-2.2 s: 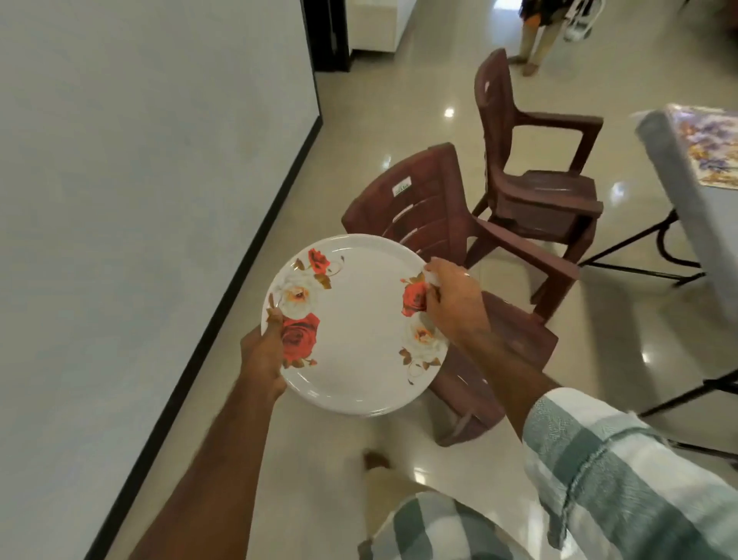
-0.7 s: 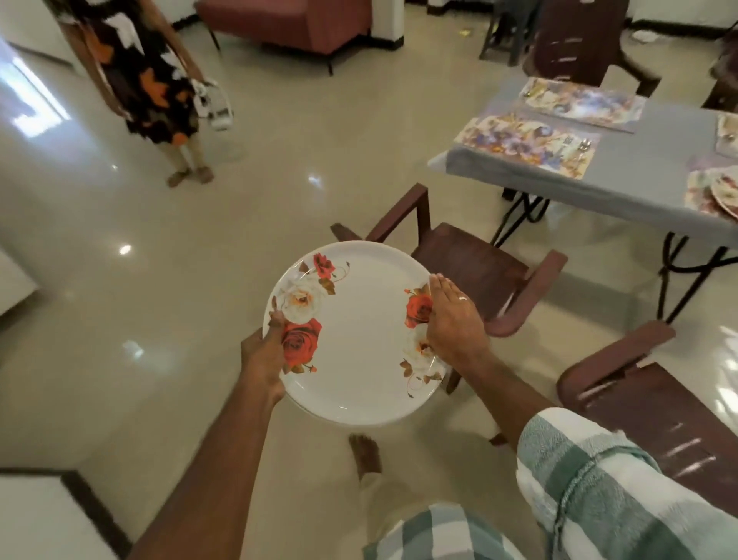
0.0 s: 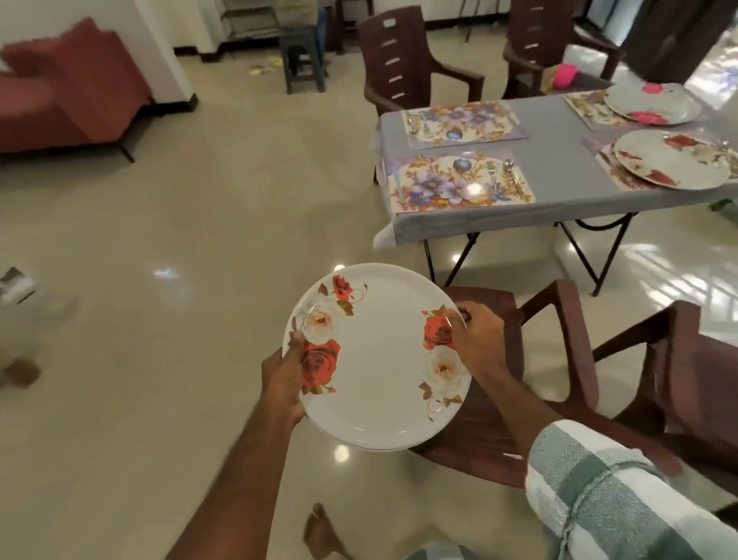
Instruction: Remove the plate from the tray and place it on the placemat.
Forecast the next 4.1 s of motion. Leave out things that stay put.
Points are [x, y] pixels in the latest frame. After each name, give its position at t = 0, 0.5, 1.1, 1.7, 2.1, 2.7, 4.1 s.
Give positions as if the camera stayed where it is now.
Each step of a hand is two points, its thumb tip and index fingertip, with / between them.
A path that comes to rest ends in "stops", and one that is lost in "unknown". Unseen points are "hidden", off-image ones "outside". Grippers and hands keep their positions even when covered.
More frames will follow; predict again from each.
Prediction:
white plate with red and white roses: [378, 354] [366, 266] [408, 199] [439, 184] [446, 189] stops
white plate with red and white roses: [371, 448] [308, 301] [344, 167] [359, 121] [389, 117] [406, 105] [462, 117]
left hand: [306, 329]/[317, 347] [295, 199]/[315, 227] [333, 127]/[335, 142] [340, 84]/[341, 99] [374, 78]/[373, 92] [391, 67]/[389, 81] [434, 81]/[434, 81]
right hand: [449, 309]/[450, 313] [431, 245]/[432, 252] [441, 198]/[442, 199] [445, 187]/[451, 195] [452, 187]/[454, 198] [445, 123]/[438, 128] [477, 134]/[477, 145]

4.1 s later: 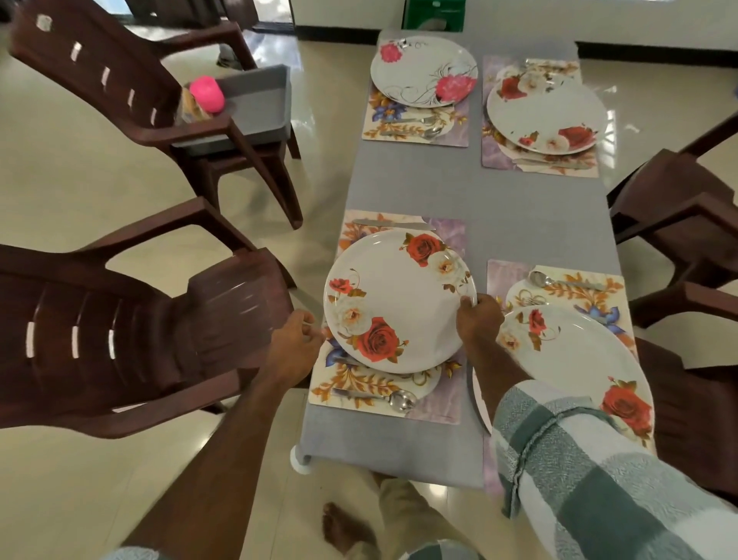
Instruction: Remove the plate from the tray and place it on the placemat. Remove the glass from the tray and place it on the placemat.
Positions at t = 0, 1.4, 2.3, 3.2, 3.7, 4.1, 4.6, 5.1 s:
left hand: [321, 328]/[315, 326] [246, 388]/[238, 343] [228, 311]/[216, 270] outside outside outside outside outside
right hand: [466, 296]/[470, 302] [341, 359]/[355, 339] [307, 299]/[313, 271] outside outside outside outside outside

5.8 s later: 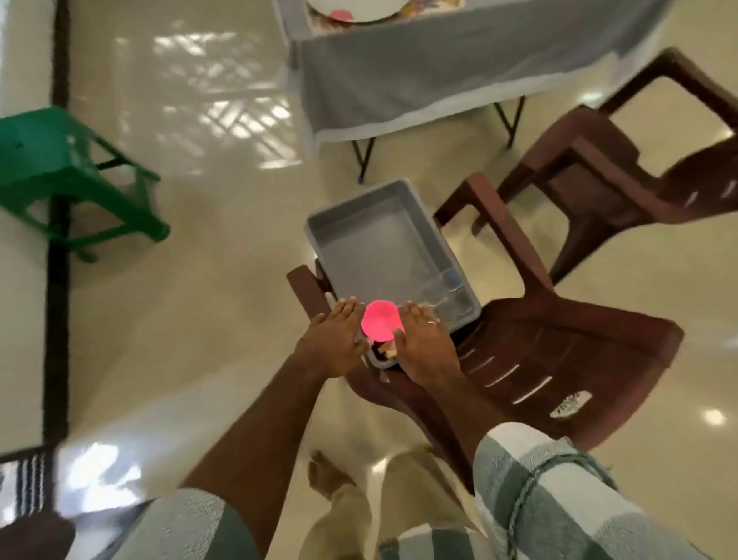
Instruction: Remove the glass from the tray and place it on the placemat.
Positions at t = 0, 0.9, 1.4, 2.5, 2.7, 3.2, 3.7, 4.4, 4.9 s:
clear drinking glass: hidden [445, 307] [443, 314] [428, 296] [404, 248] [290, 81] outside outside outside
clear drinking glass: hidden [433, 281] [433, 288] [406, 262] [377, 206] [228, 37] outside outside outside
left hand: [370, 336]/[361, 298] [409, 298]/[425, 273] [421, 301]/[435, 278] [400, 275]/[413, 248] [373, 222]/[383, 193] [231, 58]/[234, 20] outside outside outside
right hand: [400, 332]/[406, 316] [429, 308]/[451, 314] [422, 312]/[450, 318] [410, 292]/[439, 293] [383, 241]/[414, 243] [262, 73]/[293, 64] outside outside outside

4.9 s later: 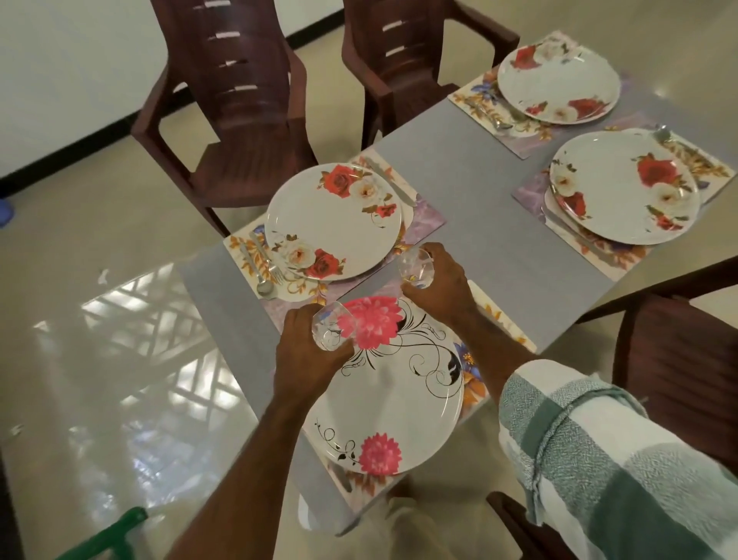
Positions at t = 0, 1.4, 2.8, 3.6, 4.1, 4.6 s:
clear drinking glass: [332, 327] [130, 326] [256, 260] [266, 255] [259, 259] [259, 259]
left hand: [360, 339]/[322, 304] [143, 350]/[158, 300] [286, 218]/[291, 218] [290, 212]/[297, 214] [277, 221]/[286, 225] [167, 293]/[169, 280]
right hand: [399, 286]/[419, 253] [128, 341]/[162, 296] [263, 252]/[275, 288] [276, 245]/[290, 287] [265, 260]/[279, 293] [145, 349]/[165, 358]

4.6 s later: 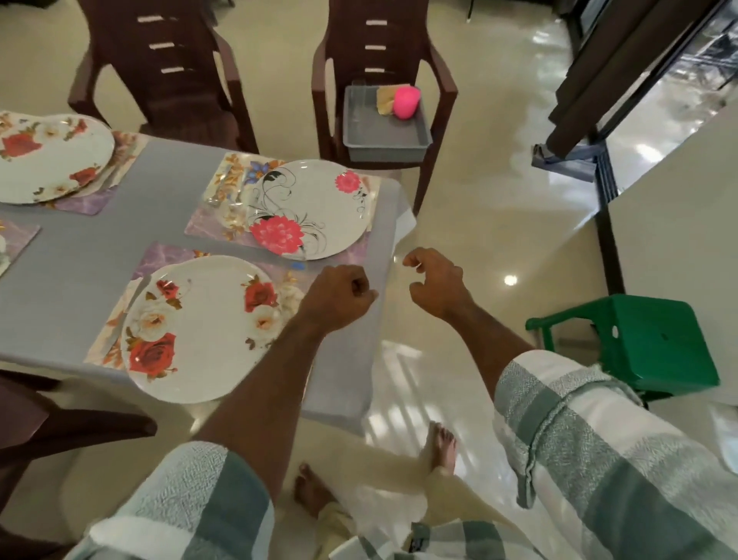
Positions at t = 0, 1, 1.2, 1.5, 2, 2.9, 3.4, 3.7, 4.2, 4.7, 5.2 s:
clear drinking glass: hidden hidden [358, 112] [358, 112] [358, 112] [360, 111] [368, 84] [402, 49] [458, 9] outside outside
clear drinking glass: hidden hidden [359, 99] [359, 99] [359, 99] [359, 99] [378, 70] [421, 32] [474, 1] outside outside
left hand: [372, 295]/[361, 298] [469, 119]/[455, 109] [442, 102]/[422, 81] [411, 80]/[391, 62] [381, 72]/[357, 67] [369, 89]/[350, 94] [383, 62]/[368, 62] [427, 27]/[409, 25] outside outside outside
right hand: [417, 289]/[407, 266] [491, 122]/[485, 108] [464, 98]/[461, 81] [420, 78]/[416, 55] [385, 66]/[379, 61] [365, 95]/[359, 82] [382, 61]/[379, 50] [431, 23]/[425, 10] outside outside outside

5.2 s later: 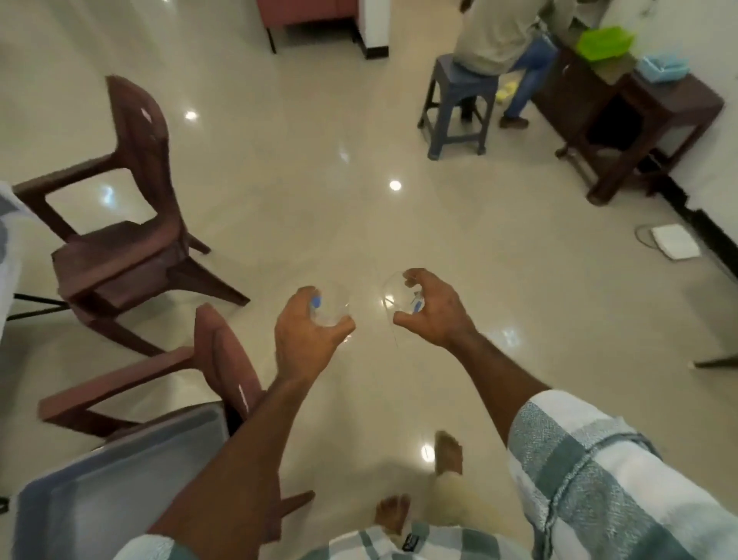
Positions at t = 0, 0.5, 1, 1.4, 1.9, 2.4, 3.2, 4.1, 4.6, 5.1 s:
clear drinking glass: [330, 307] [228, 218] [73, 158] [21, 103] outside outside outside outside outside outside
clear drinking glass: [402, 297] [280, 162] [110, 94] [42, 39] [0, 12] outside outside outside outside hidden
left hand: [353, 317]/[323, 295] [253, 193]/[218, 193] [90, 123]/[52, 122] [36, 68]/outside [1, 35]/outside outside outside outside outside outside
right hand: [395, 317]/[405, 280] [282, 172]/[269, 141] [107, 92]/[84, 67] [41, 41]/[19, 18] [1, 11]/outside outside outside outside outside outside

